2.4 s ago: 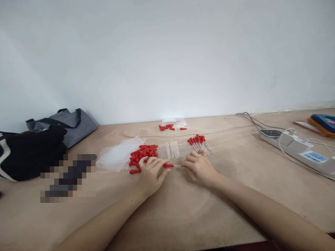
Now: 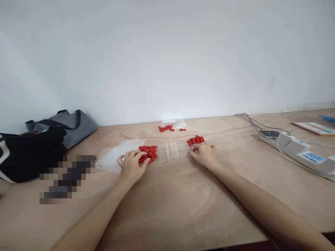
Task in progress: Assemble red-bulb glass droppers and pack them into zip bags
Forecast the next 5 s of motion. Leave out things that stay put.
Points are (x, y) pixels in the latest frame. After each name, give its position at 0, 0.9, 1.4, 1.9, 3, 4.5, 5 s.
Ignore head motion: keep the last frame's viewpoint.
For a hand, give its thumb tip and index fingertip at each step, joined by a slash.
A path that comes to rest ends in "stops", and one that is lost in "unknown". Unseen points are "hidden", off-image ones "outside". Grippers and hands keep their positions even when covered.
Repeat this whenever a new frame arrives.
red rubber bulb: (143, 159) (158, 165) (164, 173) (167, 170) (166, 171) (168, 179) (169, 175)
clear glass dropper tube: hidden (182, 164) (181, 170) (180, 167) (177, 170) (178, 177) (180, 173)
left hand: (147, 158)/(146, 156) (156, 165)/(156, 166) (166, 174)/(167, 173) (167, 171)/(169, 171) (169, 172)/(171, 173) (173, 177)/(173, 179) (172, 175)/(172, 177)
right hand: (191, 151)/(194, 154) (188, 166)/(191, 167) (185, 173)/(185, 169) (185, 167)/(185, 170) (181, 171)/(178, 172) (178, 175)/(177, 182) (179, 173)/(180, 179)

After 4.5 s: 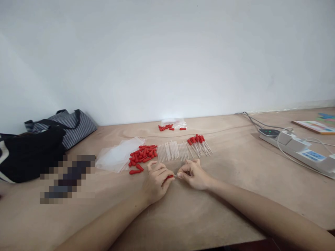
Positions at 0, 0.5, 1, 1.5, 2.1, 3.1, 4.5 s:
red rubber bulb: (169, 178) (169, 174) (169, 168) (197, 139) hidden hidden hidden
clear glass dropper tube: (178, 176) (180, 172) (181, 169) (201, 147) hidden hidden hidden
clear glass dropper tube: hidden hidden hidden hidden (190, 151) (182, 169) (177, 171)
left hand: (173, 176)/(173, 178) (173, 174)/(172, 176) (170, 170)/(169, 165) (165, 168)/(165, 159) (161, 165)/(161, 163) (162, 171)/(163, 170) (169, 172)/(171, 174)
right hand: (178, 174)/(177, 181) (179, 172)/(180, 178) (184, 169)/(182, 172) (200, 144)/(198, 144) (193, 146)/(194, 148) (187, 169)/(191, 171) (181, 171)/(180, 175)

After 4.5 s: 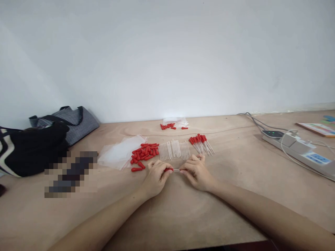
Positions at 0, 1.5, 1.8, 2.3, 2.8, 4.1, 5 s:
red rubber bulb: (141, 165) (141, 165) (141, 165) (141, 165) (141, 165) (141, 165) (169, 173)
clear glass dropper tube: hidden hidden hidden hidden hidden (189, 150) (189, 161)
left hand: (170, 170)/(172, 173) (174, 174)/(172, 175) (174, 173)/(174, 175) (174, 176)/(174, 178) (170, 170)/(169, 166) (142, 167)/(144, 166) (169, 172)/(172, 167)
right hand: (182, 170)/(181, 174) (179, 171)/(179, 179) (180, 171)/(181, 179) (179, 172)/(178, 181) (185, 166)/(183, 169) (190, 147)/(191, 150) (193, 163)/(192, 164)

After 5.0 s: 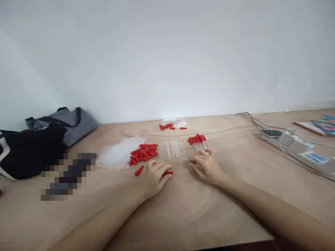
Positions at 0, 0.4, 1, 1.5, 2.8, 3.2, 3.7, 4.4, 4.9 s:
red rubber bulb: (168, 174) (171, 171) (170, 170) (171, 173) (170, 174) (169, 173) (186, 140) hidden hidden
clear glass dropper tube: (188, 162) (182, 169) (179, 169) (180, 172) (180, 173) (180, 173) (195, 147) hidden hidden
left hand: (169, 173)/(171, 168) (172, 172)/(174, 173) (172, 171)/(173, 173) (173, 173)/(173, 176) (174, 175)/(174, 178) (173, 175)/(175, 177) (167, 169)/(165, 157) (161, 167)/(161, 160) (159, 167)/(159, 161)
right hand: (192, 163)/(191, 165) (185, 172)/(185, 174) (187, 170)/(179, 169) (184, 172)/(181, 174) (181, 172)/(181, 178) (181, 173)/(180, 177) (199, 149)/(197, 152) (209, 149)/(208, 152) (208, 148)/(208, 150)

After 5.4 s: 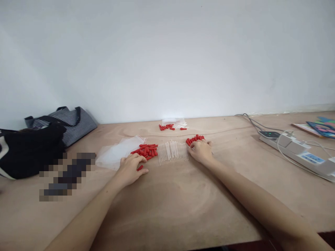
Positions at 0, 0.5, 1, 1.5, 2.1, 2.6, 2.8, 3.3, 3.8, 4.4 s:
red rubber bulb: (140, 168) (151, 171) (163, 174) (166, 169) (166, 173) (168, 176) (168, 176) (168, 174) (166, 173) (188, 145)
clear glass dropper tube: hidden (188, 151) (181, 170) (180, 169) (177, 172) (178, 175) (178, 175) (178, 173) (178, 173) (193, 153)
left hand: (147, 170)/(146, 164) (153, 168)/(154, 167) (163, 175)/(164, 171) (166, 172)/(167, 171) (170, 173)/(170, 176) (172, 175)/(172, 178) (172, 177)/(172, 179) (172, 175)/(172, 177) (171, 174)/(172, 176) (153, 159)/(150, 150)
right hand: (190, 147)/(192, 150) (189, 147)/(191, 150) (184, 175)/(187, 171) (183, 168)/(183, 171) (180, 173)/(179, 175) (178, 173)/(179, 178) (178, 174)/(178, 179) (178, 172)/(178, 177) (178, 173)/(176, 175) (192, 150)/(191, 150)

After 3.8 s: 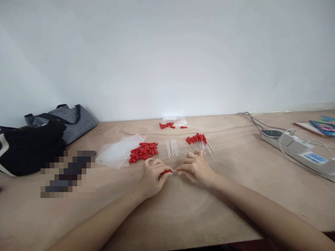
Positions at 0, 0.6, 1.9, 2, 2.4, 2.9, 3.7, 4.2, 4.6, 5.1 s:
red rubber bulb: (166, 172) (188, 143) hidden hidden hidden hidden hidden hidden hidden hidden
clear glass dropper tube: (178, 172) (193, 151) hidden hidden hidden hidden hidden hidden hidden hidden
red rubber bulb: hidden hidden hidden (149, 155) (170, 172) (168, 169) (169, 167) (168, 171) (168, 173) (168, 174)
clear glass dropper tube: hidden hidden (185, 150) (186, 151) (188, 165) (187, 168) (180, 168) (178, 171) (178, 172) (178, 174)
left hand: (171, 173)/(172, 174) (153, 157)/(150, 149) (152, 151)/(152, 151) (153, 152)/(154, 152) (165, 173)/(168, 172) (170, 171)/(169, 171) (170, 169)/(173, 168) (171, 171)/(172, 174) (173, 173)/(172, 175) (173, 174)/(173, 176)
right hand: (178, 172)/(176, 173) (192, 149)/(191, 149) (189, 146)/(188, 148) (189, 145)/(189, 148) (193, 164)/(196, 166) (187, 168)/(190, 168) (182, 168)/(182, 172) (181, 170)/(180, 173) (180, 172)/(180, 177) (178, 173)/(178, 177)

